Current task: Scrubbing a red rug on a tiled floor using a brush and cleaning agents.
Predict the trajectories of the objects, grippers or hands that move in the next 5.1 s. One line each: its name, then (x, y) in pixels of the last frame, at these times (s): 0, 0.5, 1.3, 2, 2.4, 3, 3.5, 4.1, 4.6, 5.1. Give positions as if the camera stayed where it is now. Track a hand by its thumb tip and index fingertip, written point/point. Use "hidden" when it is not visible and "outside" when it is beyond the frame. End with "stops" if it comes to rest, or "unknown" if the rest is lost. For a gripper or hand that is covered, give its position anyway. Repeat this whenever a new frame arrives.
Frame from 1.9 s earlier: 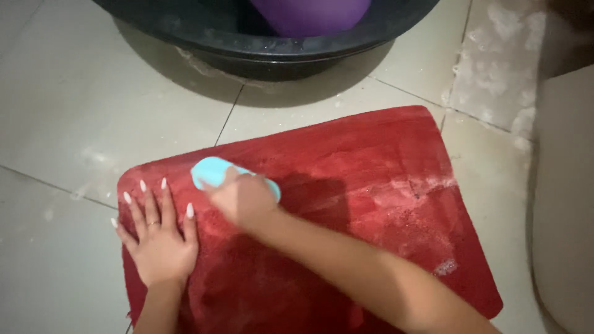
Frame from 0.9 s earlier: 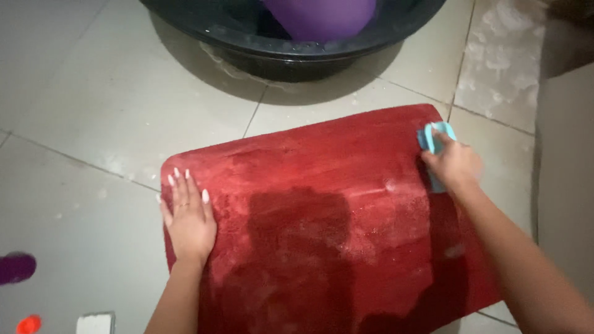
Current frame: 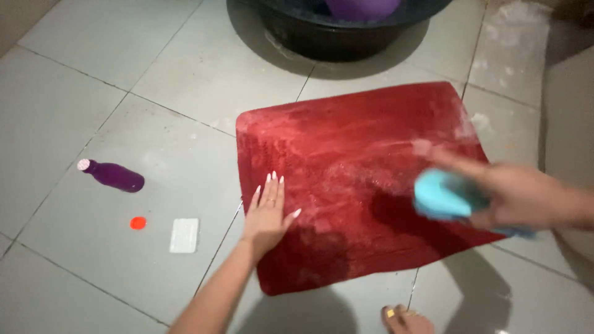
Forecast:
light blue scrub brush: (464, 202) (303, 220) (288, 169) (269, 121) (290, 247) (268, 189) (278, 252) (386, 209) (319, 208) (286, 204)
left hand: (296, 211)/(279, 179) (302, 240)/(260, 207) (280, 217)/(259, 203) (258, 199)/(243, 184) (265, 134)/(263, 119) (272, 125)/(265, 122) (270, 167)/(259, 145) (283, 223)/(255, 200) (252, 187)/(244, 197) (259, 183)/(247, 185)
right hand: (450, 215)/(423, 151) (293, 227)/(290, 206) (269, 172)/(271, 154) (244, 120)/(259, 116) (271, 258)/(266, 236) (257, 194)/(256, 175) (269, 246)/(280, 236) (390, 192)/(394, 200) (312, 195)/(308, 189) (267, 195)/(265, 197)

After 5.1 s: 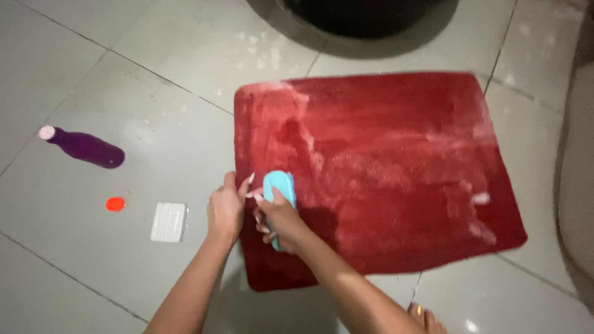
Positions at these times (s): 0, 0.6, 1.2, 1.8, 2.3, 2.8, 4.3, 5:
light blue scrub brush: (279, 208) (268, 209) (479, 182) (304, 174) (438, 163) (431, 156) (468, 105) (458, 102)
left hand: (250, 180)/(238, 179) (238, 188)/(228, 165) (246, 187)/(230, 163) (265, 180)/(251, 158) (263, 175)/(247, 152) (265, 179)/(252, 154) (266, 170)/(253, 147) (279, 120)/(256, 96)
right hand: (258, 197)/(257, 197) (245, 187)/(237, 190) (469, 158)/(468, 166) (305, 153)/(304, 161) (444, 144)/(445, 150) (433, 134)/(433, 141) (471, 81)/(465, 84) (452, 76)/(449, 90)

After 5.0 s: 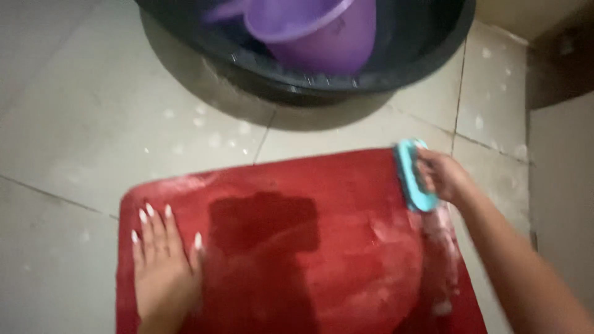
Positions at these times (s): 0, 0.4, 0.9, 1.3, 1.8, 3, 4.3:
light blue scrub brush: (415, 175) (207, 223) (389, 179) (375, 191) (337, 273) outside outside
left hand: (195, 236)/(161, 206) (202, 238)/(179, 212) (186, 241)/(170, 214) (182, 242)/(168, 213) (184, 237)/(170, 207) outside/(375, 298) (428, 326)/(420, 291)
right hand: (406, 147)/(404, 158) (199, 208)/(204, 216) (377, 168)/(369, 177) (376, 169)/(374, 175) (346, 245)/(345, 250) outside/(423, 333) outside

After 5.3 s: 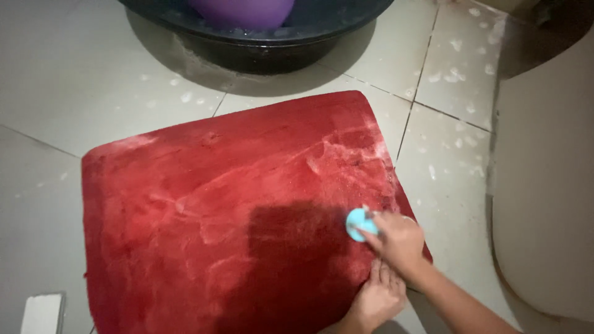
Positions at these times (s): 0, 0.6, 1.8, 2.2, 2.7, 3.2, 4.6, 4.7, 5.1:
light blue scrub brush: (379, 226) (371, 149) (385, 267) (333, 144) (349, 257) (313, 139) (319, 266) (325, 285) (267, 163)
left hand: (398, 289)/(394, 270) (402, 283)/(400, 262) (241, 216)/(231, 196) (209, 212)/(189, 184) (206, 210)/(185, 183) (206, 211)/(186, 184) (203, 203)/(183, 177) (202, 203)/(184, 177) (199, 197)/(183, 172)
right hand: (366, 221)/(376, 209) (357, 146)/(368, 136) (363, 267)/(369, 246) (311, 134)/(328, 131) (331, 248)/(338, 227) (285, 134)/(306, 131) (299, 275)/(291, 250) (300, 295)/(294, 270) (243, 171)/(257, 158)

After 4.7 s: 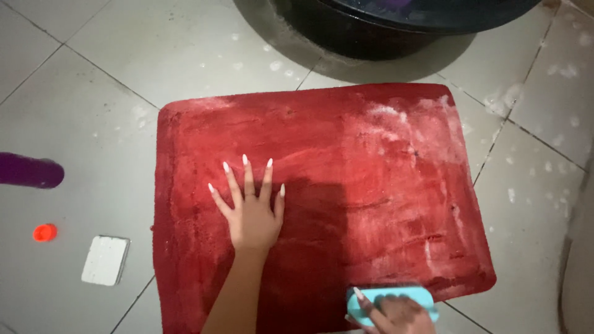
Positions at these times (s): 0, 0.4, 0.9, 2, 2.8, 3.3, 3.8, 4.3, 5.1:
light blue scrub brush: (392, 305) (352, 163) (347, 138) (337, 276) (308, 283) (290, 241) (397, 280) (290, 305) (431, 292)
left hand: (282, 191)/(269, 161) (279, 184)/(269, 155) (276, 181)/(266, 153) (232, 268)/(222, 234) (211, 241)/(205, 208) (209, 238)/(205, 207) (203, 242)/(202, 208) (200, 245)/(199, 213) (217, 258)/(218, 224)
right hand: (360, 307)/(359, 280) (324, 165)/(341, 155) (307, 138)/(330, 125) (303, 264)/(320, 249) (276, 289)/(286, 273) (251, 229)/(272, 201) (399, 265)/(407, 268) (311, 292)/(303, 297) (450, 280)/(433, 285)

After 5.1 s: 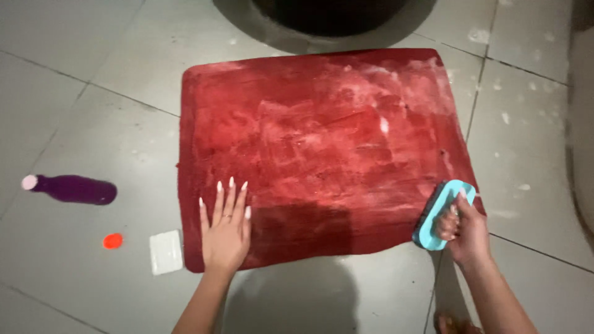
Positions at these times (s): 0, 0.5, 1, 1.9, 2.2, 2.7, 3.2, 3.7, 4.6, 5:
light blue scrub brush: (444, 215) (437, 215) (332, 231) (464, 202) (354, 230) (321, 238) (327, 251) (425, 227) (329, 229) (344, 222)
left hand: (248, 213)/(243, 186) (253, 216)/(249, 188) (254, 215)/(249, 187) (258, 213)/(254, 185) (262, 215)/(257, 188) (258, 214)/(254, 186) (257, 214)/(252, 186) (254, 213)/(250, 184) (249, 213)/(244, 185) (249, 210)/(244, 182)
right hand: (457, 199)/(444, 209) (469, 196)/(462, 209) (347, 211)/(344, 226) (462, 190)/(458, 203) (379, 220)/(372, 216) (304, 256)/(333, 264) (317, 259)/(319, 262) (408, 248)/(403, 252) (324, 224)/(322, 235) (338, 216)/(345, 229)

